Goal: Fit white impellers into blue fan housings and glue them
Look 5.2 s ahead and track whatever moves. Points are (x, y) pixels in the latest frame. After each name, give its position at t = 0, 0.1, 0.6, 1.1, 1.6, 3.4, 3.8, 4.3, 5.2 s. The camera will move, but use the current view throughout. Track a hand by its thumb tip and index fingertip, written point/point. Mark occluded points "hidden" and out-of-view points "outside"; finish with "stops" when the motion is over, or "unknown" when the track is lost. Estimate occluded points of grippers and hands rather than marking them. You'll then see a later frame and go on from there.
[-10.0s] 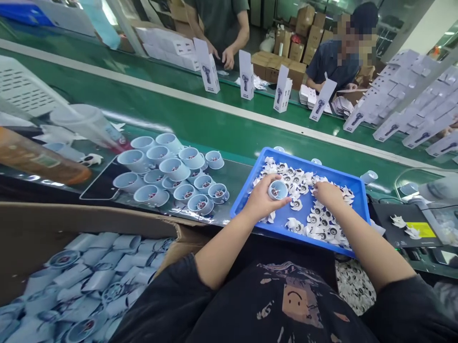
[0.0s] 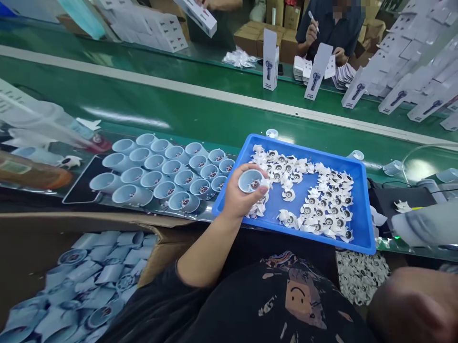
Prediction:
translucent glue dispenser bottle: (429, 226) (429, 226) (429, 226) (429, 226) hidden (436, 208) outside (445, 199) (447, 193)
light blue fan housing: (251, 182) (258, 184) (263, 182) (282, 214) (286, 205) (259, 136) stops
light blue fan housing: (217, 156) (217, 156) (217, 156) (217, 156) (217, 156) (291, 151) (336, 248) (335, 243) (275, 184)
left hand: (272, 188)/(261, 171) (274, 190)/(263, 171) (276, 195)/(265, 168) (293, 228)/(300, 198) (292, 222)/(298, 191) (281, 174)/(288, 143) (350, 273)/(351, 243) (345, 268)/(347, 231) (292, 193)/(281, 175)

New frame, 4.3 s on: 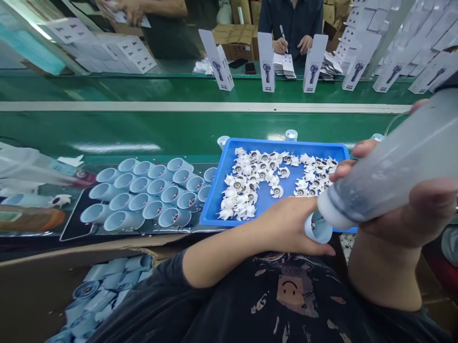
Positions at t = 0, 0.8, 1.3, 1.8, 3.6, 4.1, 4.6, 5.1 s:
translucent glue dispenser bottle: (394, 164) (408, 157) (408, 157) (408, 157) (397, 169) (402, 178) (390, 178) (403, 183)
light blue fan housing: (318, 228) (252, 181) (270, 193) (276, 212) (197, 141) stops
light blue fan housing: (179, 167) (179, 167) (179, 167) (179, 167) (256, 151) (316, 227) (322, 233) (253, 177)
white plastic impeller: hidden hidden (309, 188) (292, 208) hidden hidden hidden hidden
left hand: (330, 250)/(330, 213) (272, 187)/(262, 171) (282, 206)/(277, 181) (283, 211)/(289, 194) (268, 165)/(268, 139) (321, 235)/(323, 221) (328, 240)/(326, 222) (259, 184)/(255, 169)

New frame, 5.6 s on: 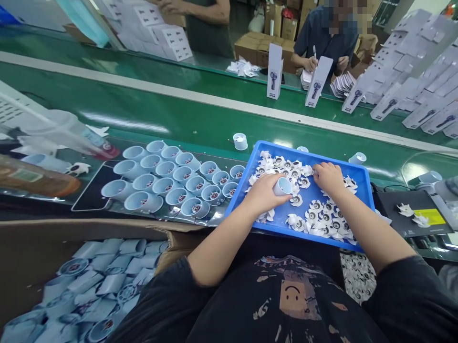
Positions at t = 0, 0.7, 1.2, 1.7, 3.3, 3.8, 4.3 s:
translucent glue dispenser bottle: (433, 220) (432, 225) (432, 225) hidden hidden hidden (449, 219)
light blue fan housing: (283, 187) (280, 182) (298, 211) (310, 213) (221, 139) stops
light blue fan housing: (238, 172) (238, 172) (238, 172) (238, 172) (238, 172) (238, 168) (332, 176)
white plastic impeller: hidden (316, 170) (309, 209) (316, 215) hidden hidden hidden
left hand: (289, 197)/(287, 180) (285, 191)/(283, 172) (307, 223)/(311, 198) (313, 222)/(317, 196) (208, 142)/(195, 117) (238, 179)/(244, 168) (317, 190)/(322, 166)
right hand: (312, 175)/(315, 170) (307, 168)/(311, 166) (312, 213)/(307, 206) (335, 232)/(326, 237) unknown

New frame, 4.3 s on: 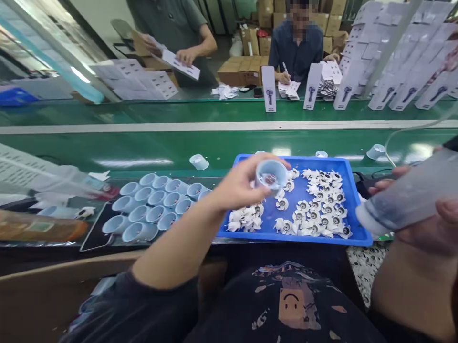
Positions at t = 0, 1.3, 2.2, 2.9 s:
translucent glue dispenser bottle: (411, 195) (394, 189) stops
light blue fan housing: (271, 176) (267, 196) (280, 208) (287, 223)
white plastic impeller: hidden hidden (304, 204) (290, 221)
left hand: (274, 192)/(282, 167) (278, 201)/(271, 183) (284, 221)/(282, 194) (291, 230)/(294, 208)

